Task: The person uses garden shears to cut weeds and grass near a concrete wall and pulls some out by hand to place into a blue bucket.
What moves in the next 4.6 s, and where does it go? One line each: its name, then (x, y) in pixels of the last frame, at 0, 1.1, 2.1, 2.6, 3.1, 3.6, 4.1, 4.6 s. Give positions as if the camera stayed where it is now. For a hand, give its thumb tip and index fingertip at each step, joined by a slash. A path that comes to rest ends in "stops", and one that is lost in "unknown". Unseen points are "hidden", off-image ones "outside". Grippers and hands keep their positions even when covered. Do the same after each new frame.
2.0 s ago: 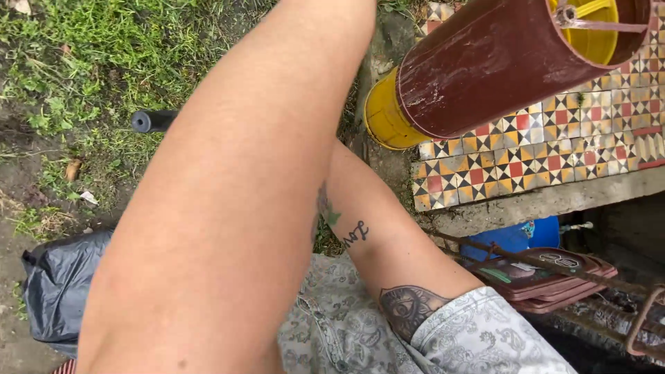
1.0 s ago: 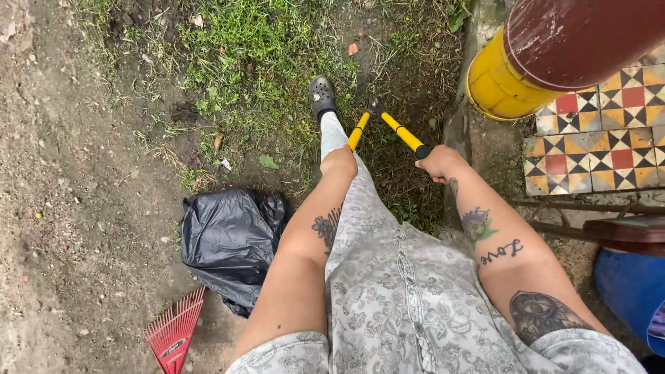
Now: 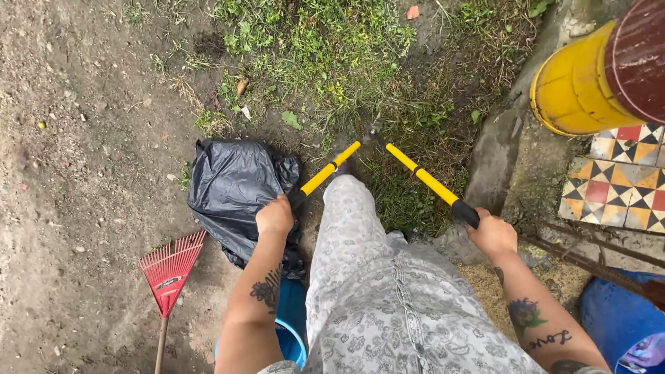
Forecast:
yellow-handled garden shears: (376, 161) (345, 32) (350, 72) (367, 36) (371, 101) (370, 89) (382, 47) (383, 57)
left hand: (284, 206)/(280, 205) (312, 156)/(305, 155) (312, 190)/(308, 187) (330, 157)/(326, 154) (377, 196)/(375, 198) (308, 187)/(304, 181) (301, 122)/(297, 116) (311, 126)/(304, 117)
right hand: (471, 229)/(476, 211) outside (452, 52)/(448, 63) (466, 12)/(465, 24) (357, 146)/(362, 144) (497, 103)/(488, 109) (463, 123)/(469, 118) (444, 127)/(457, 124)

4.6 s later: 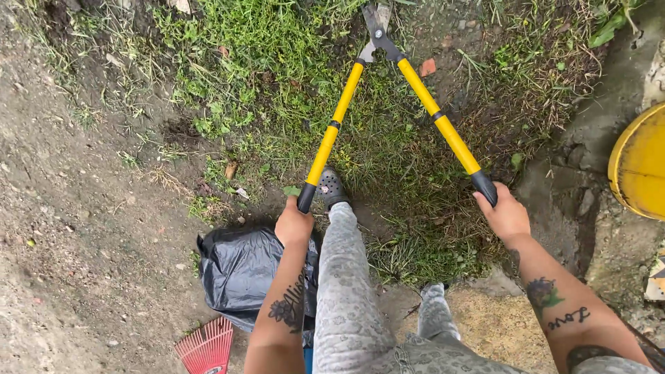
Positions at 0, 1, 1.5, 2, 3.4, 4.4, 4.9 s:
yellow-handled garden shears: (384, 109) (378, 94) (391, 81) (379, 85) (386, 67) (384, 119) (408, 127)
left hand: (306, 213)/(296, 201) (315, 200)/(306, 194) (313, 197)/(302, 186) (301, 191)/(293, 182) (268, 174)/(260, 163) (327, 223)/(318, 212) (287, 209)/(280, 197)
right hand: (476, 194)/(494, 182) (422, 203)/(429, 196) (496, 185)/(500, 170) (451, 199)/(458, 184) (517, 160)/(525, 140) (437, 225)/(442, 210) (498, 239)/(503, 224)

